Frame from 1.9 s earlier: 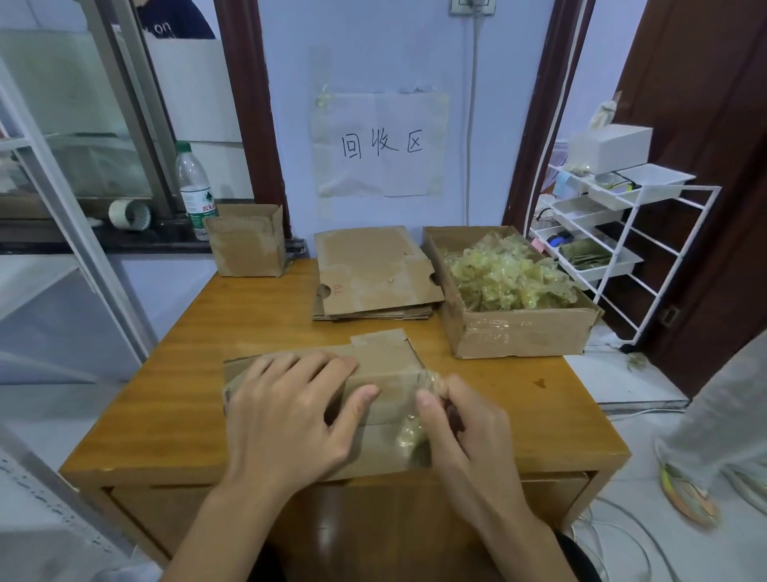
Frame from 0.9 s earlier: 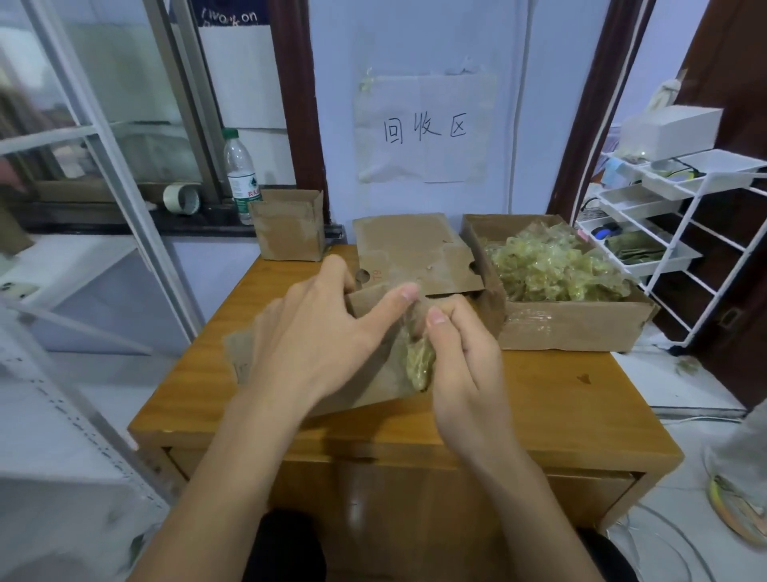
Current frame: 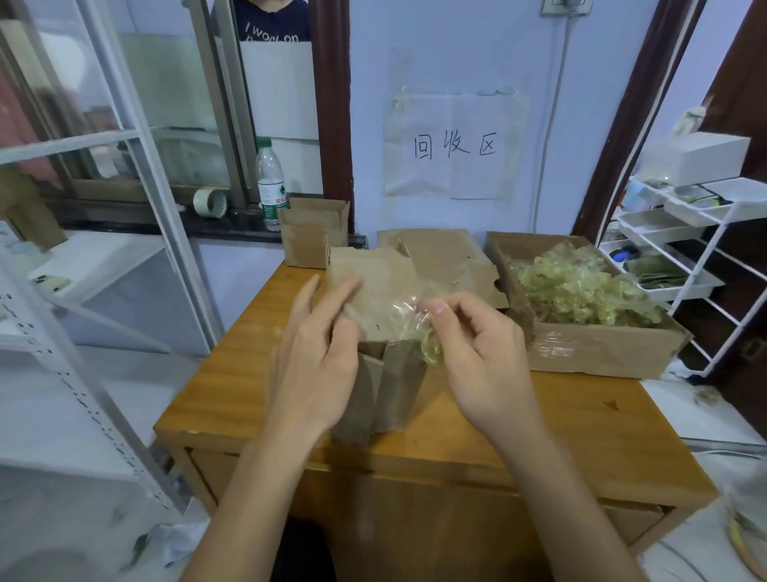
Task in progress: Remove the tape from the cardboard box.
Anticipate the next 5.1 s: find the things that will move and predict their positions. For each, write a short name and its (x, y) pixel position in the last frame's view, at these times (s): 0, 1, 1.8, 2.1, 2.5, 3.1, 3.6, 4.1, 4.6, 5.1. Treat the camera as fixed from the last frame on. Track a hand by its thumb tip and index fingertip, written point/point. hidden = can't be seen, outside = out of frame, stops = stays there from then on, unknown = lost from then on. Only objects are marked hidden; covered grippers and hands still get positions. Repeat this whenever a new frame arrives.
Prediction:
crumpled yellowish tape strip: (425, 336) (423, 351) (424, 331) (415, 335) (403, 341) (415, 333) (454, 315) (475, 313) (455, 312) (432, 331)
left hand: (344, 311)/(356, 266) (373, 305)/(360, 276) (377, 303)/(368, 275) (370, 299)/(364, 272) (368, 300)/(362, 275) (373, 300)/(370, 276) (374, 298)/(371, 277) (376, 300)/(373, 277) (378, 300)/(375, 276) (363, 294)/(369, 267)
right hand: (436, 301)/(421, 321) (433, 336)/(426, 309) (402, 325)/(415, 317) (408, 329)/(404, 296) (408, 332)/(410, 322) (408, 348)/(429, 302) (448, 319)/(430, 320) (470, 313)/(445, 316) (454, 326)/(472, 290) (434, 344)/(438, 302)

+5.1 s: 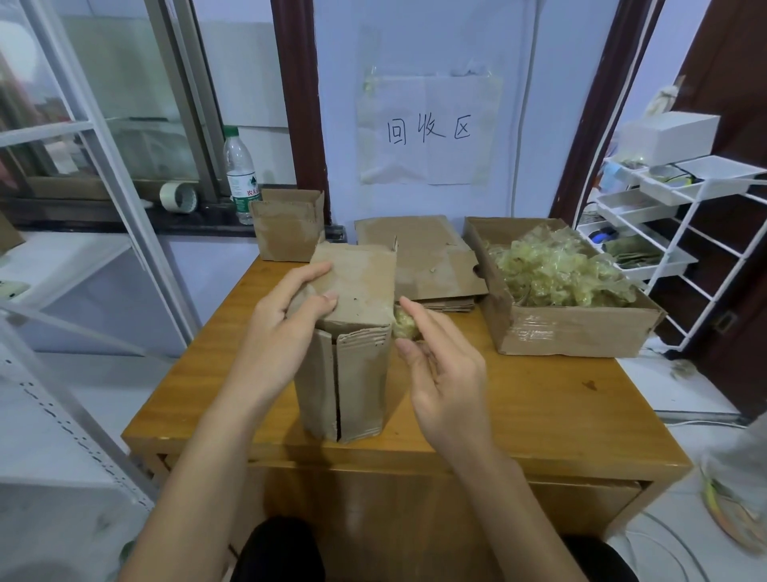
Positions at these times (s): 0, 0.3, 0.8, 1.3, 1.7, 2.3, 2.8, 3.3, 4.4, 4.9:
larger brown cardboard box: (350, 334) (344, 330) (353, 336) (358, 340) (350, 339) (353, 339) (355, 339) (354, 337) (380, 305) (395, 334)
crumpled yellowish tape strip: (405, 322) (386, 315) (396, 318) (395, 301) (378, 312) (390, 319) (406, 321) (389, 329) hidden (586, 291)
left hand: (331, 286)/(337, 258) (308, 269)/(324, 261) (378, 355)/(332, 276) (382, 370)/(338, 284) (374, 362)/(328, 284) (376, 364)/(329, 287) (380, 368)/(331, 288) (377, 366)/(328, 285) (429, 353)/(381, 269) (537, 389)/(504, 333)
right hand: (408, 335)/(410, 292) (395, 324)/(411, 272) (405, 326)/(407, 307) (402, 312)/(411, 298) (394, 331)/(391, 318) (384, 323)/(388, 320) (381, 332)/(410, 325) (386, 345)/(388, 323) (546, 312)/(511, 337) (596, 299)/(588, 272)

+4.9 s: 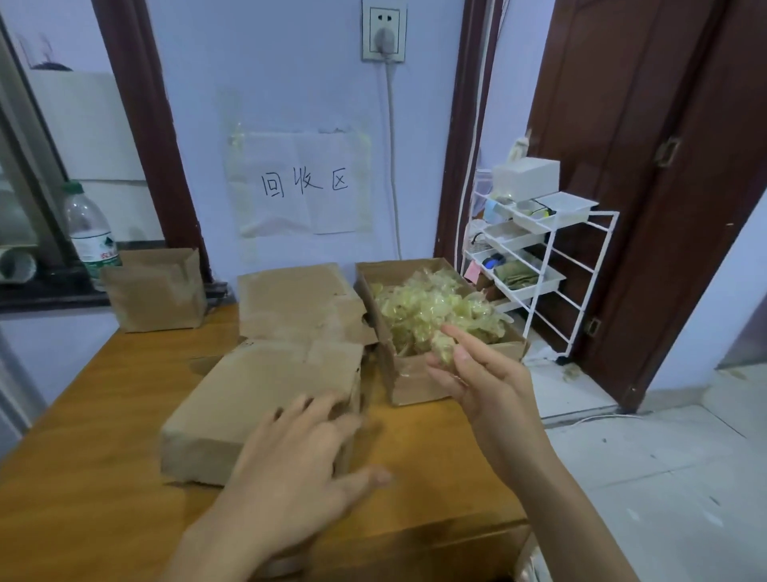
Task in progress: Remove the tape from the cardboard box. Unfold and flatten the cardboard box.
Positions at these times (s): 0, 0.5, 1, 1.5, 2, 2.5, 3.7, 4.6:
larger brown cardboard box: (264, 414) (286, 413) (286, 413) (287, 412) (277, 417) (269, 425) (285, 420) (269, 423)
crumpled yellowish tape strip: (443, 346) (419, 294) (412, 307) hidden hidden hidden hidden hidden
left hand: (403, 462)/(377, 397) (411, 293)/(418, 289) (361, 305)/(380, 301) (269, 405)/(276, 391) (255, 469)/(248, 404) (249, 500)/(251, 424) (254, 401)/(228, 400) (203, 433)/(167, 399)
right hand: (451, 354)/(444, 326) (427, 297)/(424, 288) (425, 309)/(418, 306) (313, 409)/(309, 385) (290, 500)/(294, 419) (273, 503)/(297, 411) (324, 443)/(362, 398) (336, 407)/(349, 402)

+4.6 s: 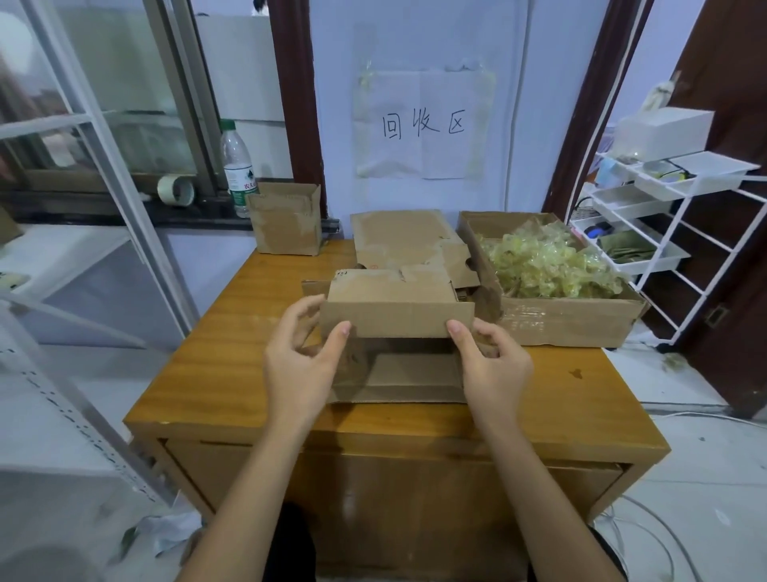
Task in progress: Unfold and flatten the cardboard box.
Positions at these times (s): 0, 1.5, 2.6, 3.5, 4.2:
larger brown cardboard box: (393, 330) (413, 328) (376, 384) (389, 408) (395, 390)
left hand: (347, 325)/(322, 294) (346, 322)/(332, 331) (360, 395)/(343, 342) (341, 391)/(329, 392) (323, 398)/(320, 387)
right hand: (454, 325)/(462, 325) (491, 334)/(483, 342) (405, 376)/(413, 345) (431, 372)/(443, 350) (453, 367)/(492, 380)

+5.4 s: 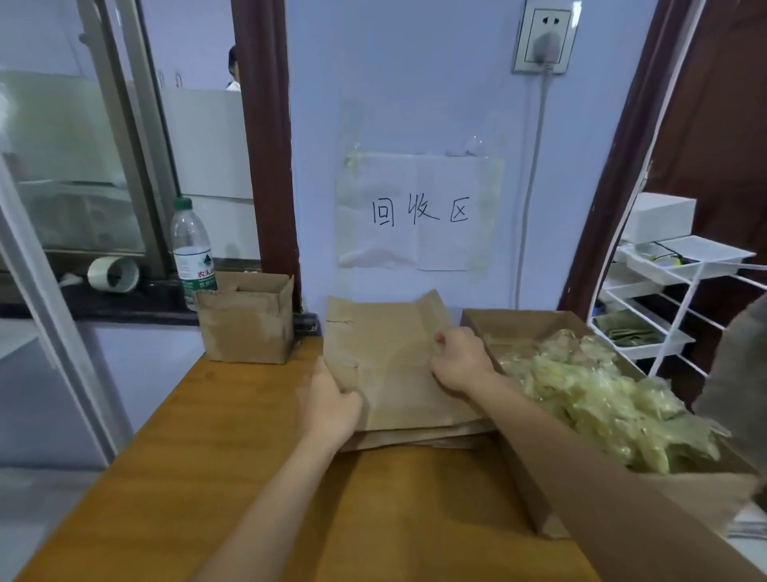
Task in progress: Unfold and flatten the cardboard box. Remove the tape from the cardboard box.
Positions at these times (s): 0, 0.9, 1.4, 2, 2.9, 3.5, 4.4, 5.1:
larger brown cardboard box: (393, 366) (399, 373) (397, 374) (396, 370) (394, 366) (407, 358) stops
small brown cardboard box: (246, 318) (246, 318) (246, 318) (246, 318) (246, 318) (247, 319) (275, 330) (381, 538)
left hand: (344, 392)/(326, 357) (392, 437)/(356, 366) (393, 438)/(355, 368) (399, 435)/(371, 364) (353, 362)/(344, 324) (242, 314)/(223, 267) (245, 303)/(191, 257) (351, 521)/(341, 501)
right hand: (433, 357)/(436, 345) (419, 371)/(462, 362) (412, 370)/(459, 357) (409, 366)/(456, 355) (393, 366)/(403, 342) (246, 318)/(295, 257) (290, 310)/(309, 289) outside/(455, 516)

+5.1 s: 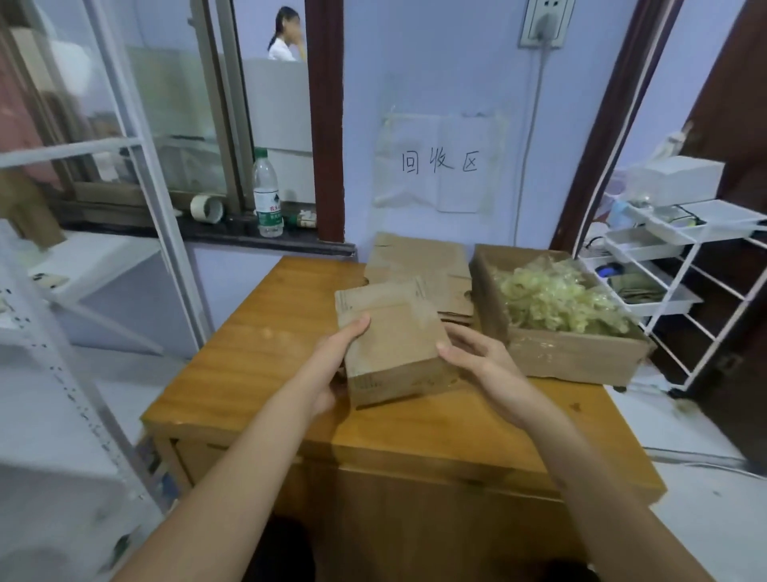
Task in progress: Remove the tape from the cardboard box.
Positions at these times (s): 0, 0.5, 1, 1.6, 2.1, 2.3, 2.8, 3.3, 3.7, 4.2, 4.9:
small brown cardboard box: (393, 343) (414, 351) (419, 372) (415, 367) (407, 366) (407, 368) (401, 369) (402, 360) (395, 359) (391, 353) (384, 350)
clear tape strip: hidden hidden hidden (461, 333) (462, 372) (467, 383) (459, 389) (449, 371) (434, 375) (425, 357) (413, 351)
left hand: (377, 312)/(371, 326) (388, 337)/(378, 342) (412, 314)/(424, 302) (436, 312)/(449, 300) (438, 315)/(441, 305) (446, 320)/(441, 308) (444, 340)/(435, 312) (429, 329)/(422, 308) (421, 333)/(416, 309) (413, 324)/(408, 305) (400, 319)/(399, 310)
right hand: (436, 344)/(433, 323) (452, 331)/(453, 312) (437, 347)/(419, 344) (454, 328)/(476, 354) (473, 367)/(457, 365) (480, 377)/(462, 370) (471, 403)/(474, 398) (481, 367)/(466, 378) (428, 368)/(427, 368) (421, 365)/(436, 345) (421, 361)/(421, 348)

